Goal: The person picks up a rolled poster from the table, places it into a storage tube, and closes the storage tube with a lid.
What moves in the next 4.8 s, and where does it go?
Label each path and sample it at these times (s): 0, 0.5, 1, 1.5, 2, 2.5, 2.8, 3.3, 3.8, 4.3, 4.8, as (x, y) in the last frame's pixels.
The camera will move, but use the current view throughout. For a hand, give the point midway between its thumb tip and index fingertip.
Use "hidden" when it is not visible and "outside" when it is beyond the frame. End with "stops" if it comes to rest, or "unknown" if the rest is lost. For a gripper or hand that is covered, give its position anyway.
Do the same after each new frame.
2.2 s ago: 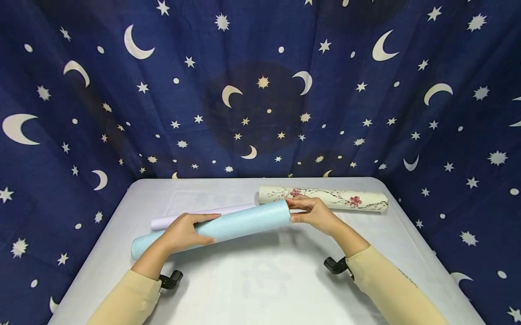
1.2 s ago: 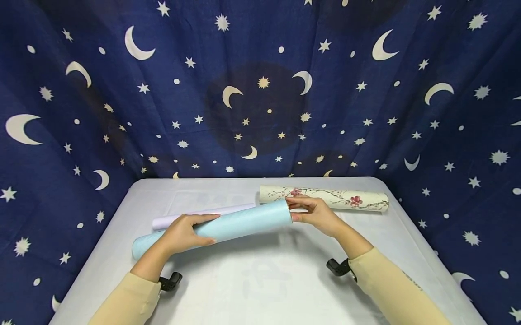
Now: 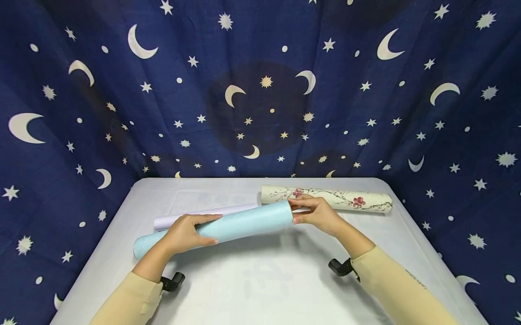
light blue storage tube: (216, 230) (216, 230) (216, 231) (217, 228) (214, 222) (207, 213) (202, 208) (195, 201) (197, 197) (188, 199) (192, 198)
left hand: (227, 231) (228, 231) (230, 232) (230, 227) (228, 220) (220, 212) (216, 206) (210, 199) (211, 196) (203, 197) (206, 197)
right hand: (298, 211) (298, 212) (301, 214) (302, 211) (301, 206) (311, 202) (319, 198) (328, 195) (330, 194) stops

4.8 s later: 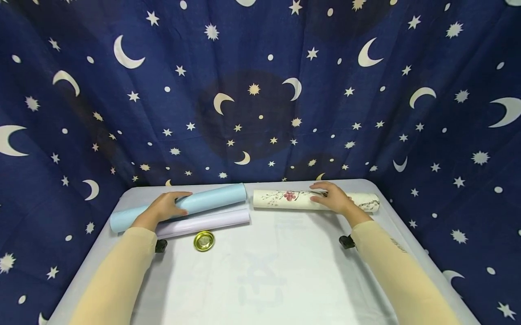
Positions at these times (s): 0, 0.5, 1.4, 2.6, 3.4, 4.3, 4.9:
cream floral storage tube: (316, 200) (316, 200) (316, 200) (315, 200) (317, 204) (318, 206) (321, 211)
left hand: (197, 203) (197, 201) (205, 202) (198, 223) (196, 226) (194, 226) (190, 223)
right hand: (320, 193) (316, 194) (312, 198) (311, 199) (313, 202) (316, 205) (317, 210)

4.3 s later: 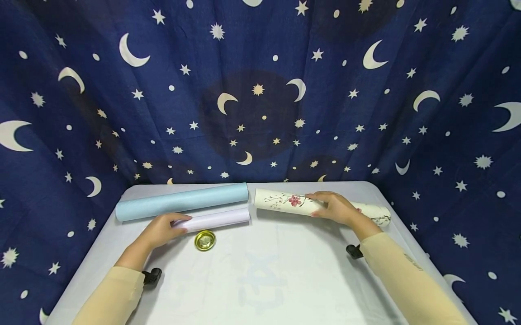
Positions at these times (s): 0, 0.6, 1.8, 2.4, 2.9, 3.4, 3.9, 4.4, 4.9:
cream floral storage tube: (321, 207) (323, 211) (315, 216) stops
rolled pale lavender poster: (200, 222) (198, 217) (200, 218) (209, 218) (217, 218) (219, 218) stops
left hand: (196, 225) (192, 221) (205, 220) (213, 222) (220, 223) (222, 222) (216, 217) (199, 213) (189, 213)
right hand: (317, 205) (319, 211) (312, 216) (309, 217) stops

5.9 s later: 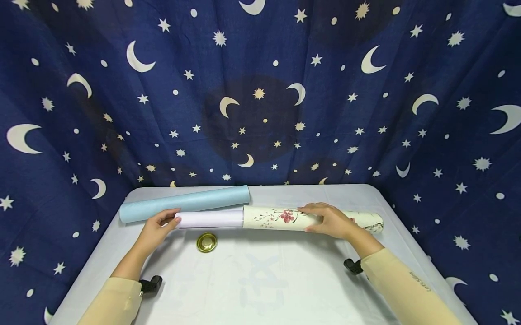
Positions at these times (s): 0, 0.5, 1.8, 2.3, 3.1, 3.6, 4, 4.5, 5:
left hand: (187, 215) (192, 217) (211, 223) (218, 223) (228, 225) (231, 225) (234, 225) (233, 222) (231, 219)

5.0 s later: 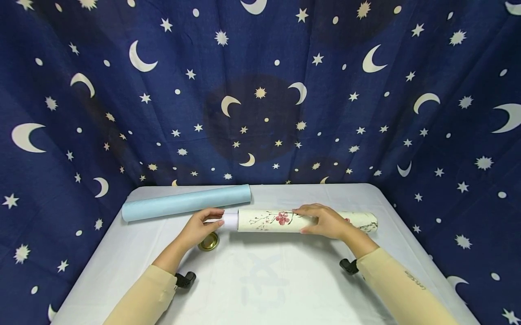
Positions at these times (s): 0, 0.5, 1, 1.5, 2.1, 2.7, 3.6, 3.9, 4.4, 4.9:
left hand: (232, 218) (233, 221) (235, 222) (237, 223) (241, 223) (243, 222) (234, 224) (228, 227) (220, 231) (216, 234)

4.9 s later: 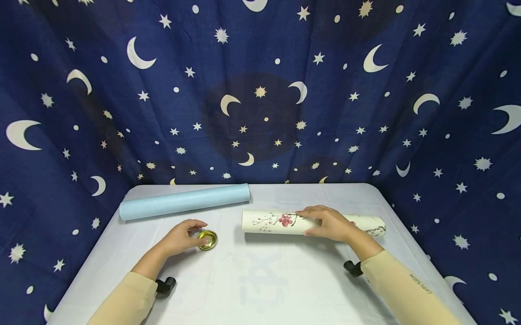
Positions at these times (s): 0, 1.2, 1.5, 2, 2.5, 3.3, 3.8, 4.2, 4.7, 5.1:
round gold lid: (207, 240) (207, 239) (207, 239) (206, 237) (209, 232) (217, 227) (224, 223) (229, 220) (234, 221) (235, 221)
left hand: (215, 234) (218, 243) (218, 244) (219, 241) (220, 233) (226, 229) (233, 224) (238, 221) (242, 221) (243, 222)

